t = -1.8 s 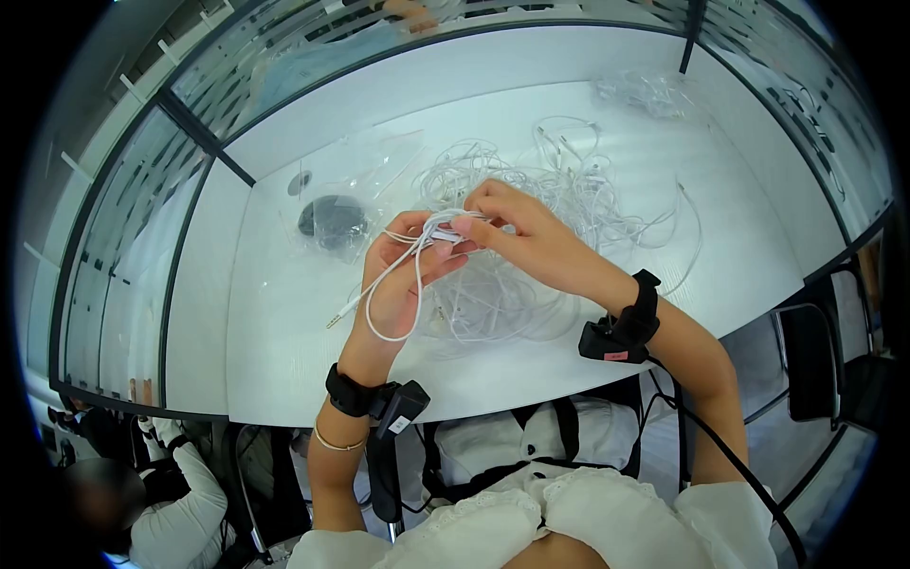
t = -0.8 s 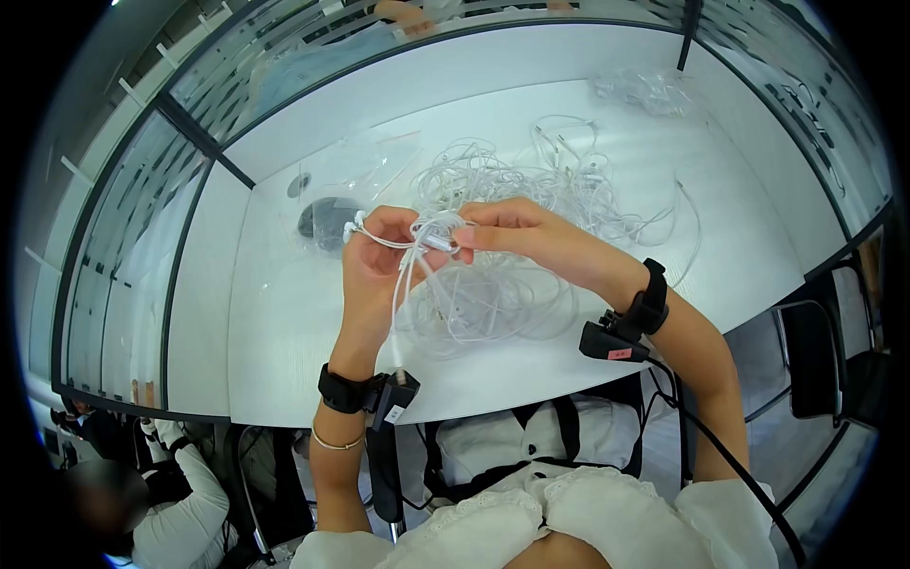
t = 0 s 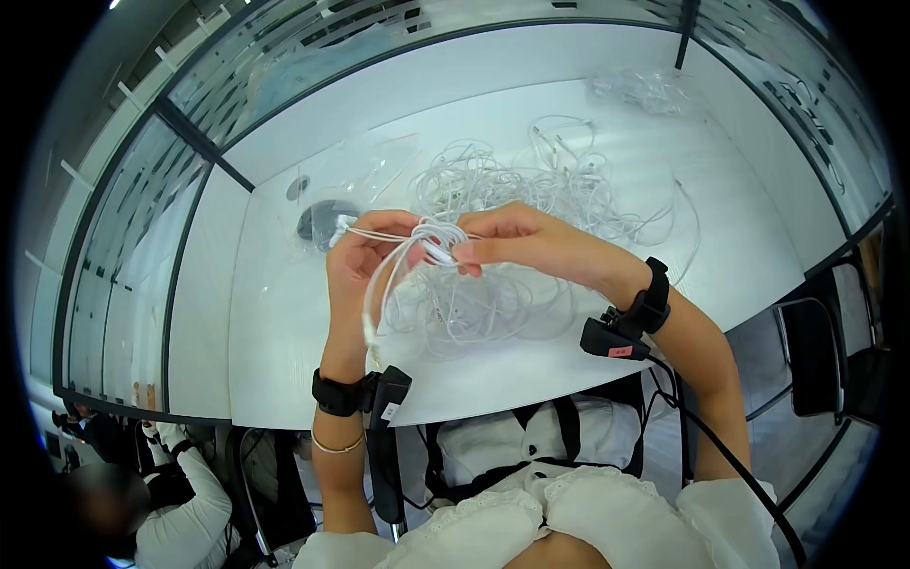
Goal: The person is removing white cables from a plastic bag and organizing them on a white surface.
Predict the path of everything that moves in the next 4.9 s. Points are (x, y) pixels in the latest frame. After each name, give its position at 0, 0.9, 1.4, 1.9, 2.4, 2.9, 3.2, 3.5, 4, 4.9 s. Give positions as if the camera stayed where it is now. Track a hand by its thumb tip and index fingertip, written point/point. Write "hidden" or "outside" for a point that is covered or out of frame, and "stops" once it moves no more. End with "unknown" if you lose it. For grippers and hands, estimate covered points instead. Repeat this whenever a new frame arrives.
white wired earphones: (438, 240) (433, 234) (428, 236) (433, 220) (398, 242) (386, 260) (397, 258) (444, 282) (424, 248) (482, 215)
left hand: (423, 247)/(416, 224) (431, 251)/(416, 220) (430, 248)/(408, 224) (405, 228)/(418, 200) (340, 208)/(367, 220) (327, 210)/(346, 219) (351, 209)/(360, 236) (425, 274)/(419, 274) (367, 217)/(383, 220) (451, 258)/(444, 196)
right hand: (460, 253)/(476, 281) (456, 243)/(458, 268) (454, 245)/(452, 271) (454, 237)/(461, 252) (446, 242)/(475, 285) (429, 287)/(456, 316) (440, 295)/(458, 305) (452, 252)/(452, 242) (463, 252)/(478, 243) (476, 191)/(484, 222)

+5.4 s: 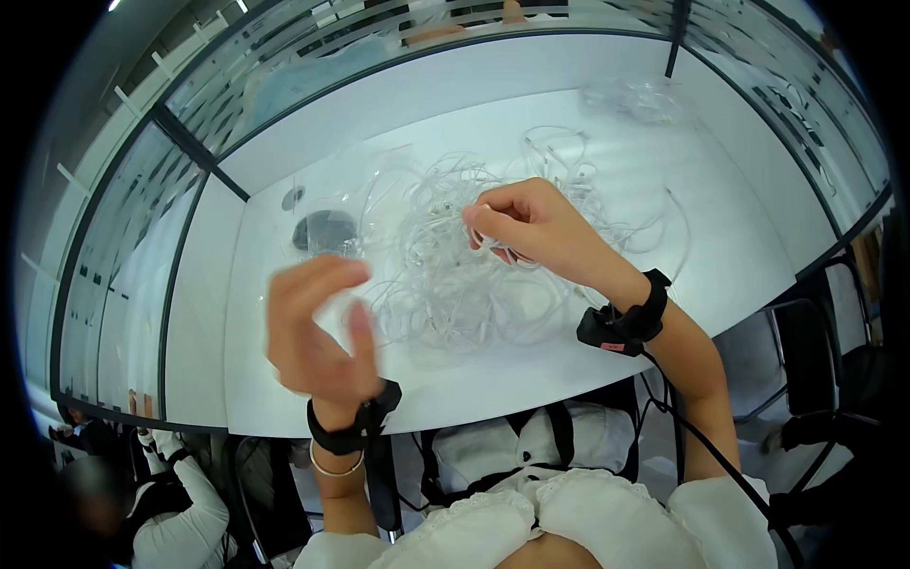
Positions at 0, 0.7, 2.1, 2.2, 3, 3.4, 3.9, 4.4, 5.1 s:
white wired earphones: (489, 239) (475, 226) (453, 257) (452, 254) (458, 216) (447, 221) (441, 224) (440, 224) (447, 232)
left hand: (364, 288)/(362, 260) (446, 214)/(488, 231) (487, 269)/(485, 264) (479, 261)/(483, 260) (451, 242)/(450, 232) (439, 233)/(432, 227) (435, 233)/(421, 215) (432, 232)/(425, 224) (439, 242)/(436, 233)
right hand: (471, 214)/(488, 246) (481, 186)/(463, 186) (461, 249)/(454, 230) (464, 235)/(455, 224) (475, 194)/(481, 204) (478, 186)/(475, 194) (473, 204)/(471, 209) (464, 225)/(462, 205) (471, 241)/(478, 224)

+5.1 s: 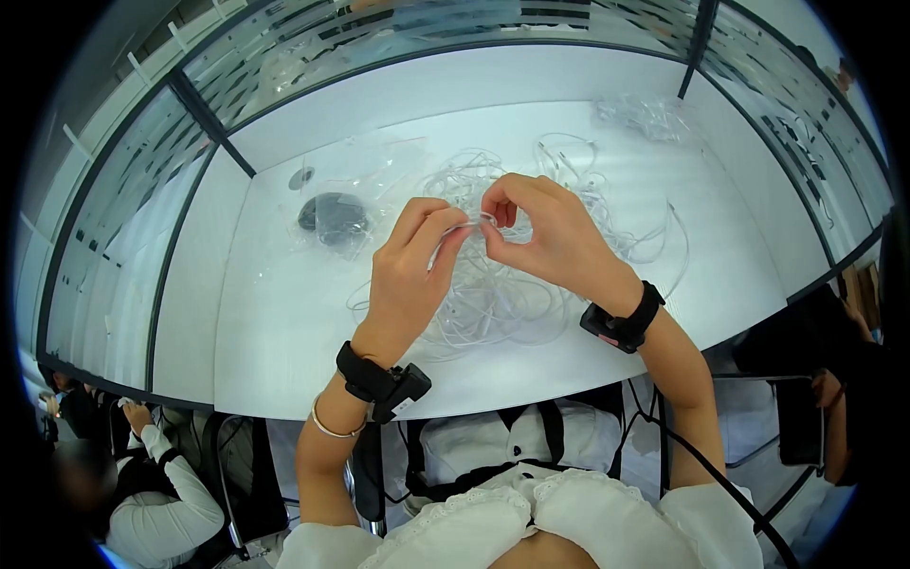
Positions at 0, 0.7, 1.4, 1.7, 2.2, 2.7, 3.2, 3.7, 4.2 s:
white wired earphones: (469, 222) (487, 218) (481, 231) (476, 212) (469, 211) (478, 213) (467, 207) (521, 141) (457, 169)
left hand: (459, 231)/(459, 222) (468, 236)/(472, 221) (458, 237)/(455, 229) (459, 232)/(453, 224) (434, 200)/(445, 205) (445, 206)/(463, 213) (427, 186)/(441, 193) (439, 113)/(461, 126) (353, 138)/(375, 147)
right hand: (491, 233)/(500, 217) (497, 233)/(509, 216) (503, 241)/(504, 230) (503, 222)/(508, 219) (492, 222)/(499, 224) (506, 201)/(499, 207) (499, 197)/(494, 213) (624, 117)/(591, 153) (538, 173)/(536, 190)

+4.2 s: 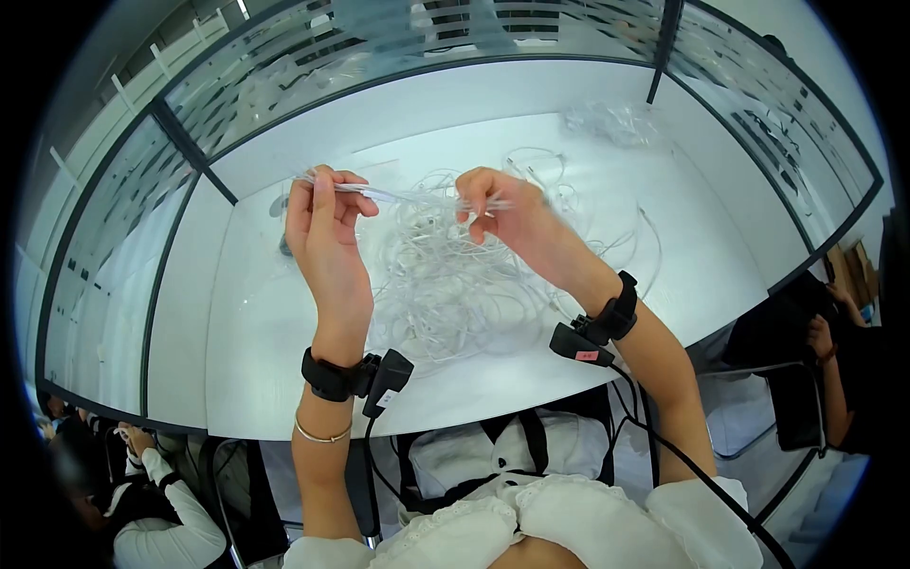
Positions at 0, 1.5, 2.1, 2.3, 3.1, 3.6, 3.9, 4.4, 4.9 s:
white wired earphones: (412, 198) (345, 123) (328, 162) (349, 187) (437, 149) (474, 151) (468, 156) (444, 167) (423, 148)
left hand: (319, 174)/(339, 181) (287, 69)/(307, 80) (250, 97)/(267, 100) (320, 114)/(319, 141) (433, 143)/(436, 171) (471, 183)/(466, 194) (470, 179)/(466, 195) (453, 135)/(460, 185) (421, 117)/(449, 167)
right hand: (486, 196)/(487, 211) (370, 150)/(372, 190) (371, 171)/(384, 206) (398, 167)/(425, 193) (448, 141)/(460, 153) (439, 156)/(464, 160) (426, 175)/(446, 155) (464, 130)/(457, 117) (462, 106)/(459, 105)

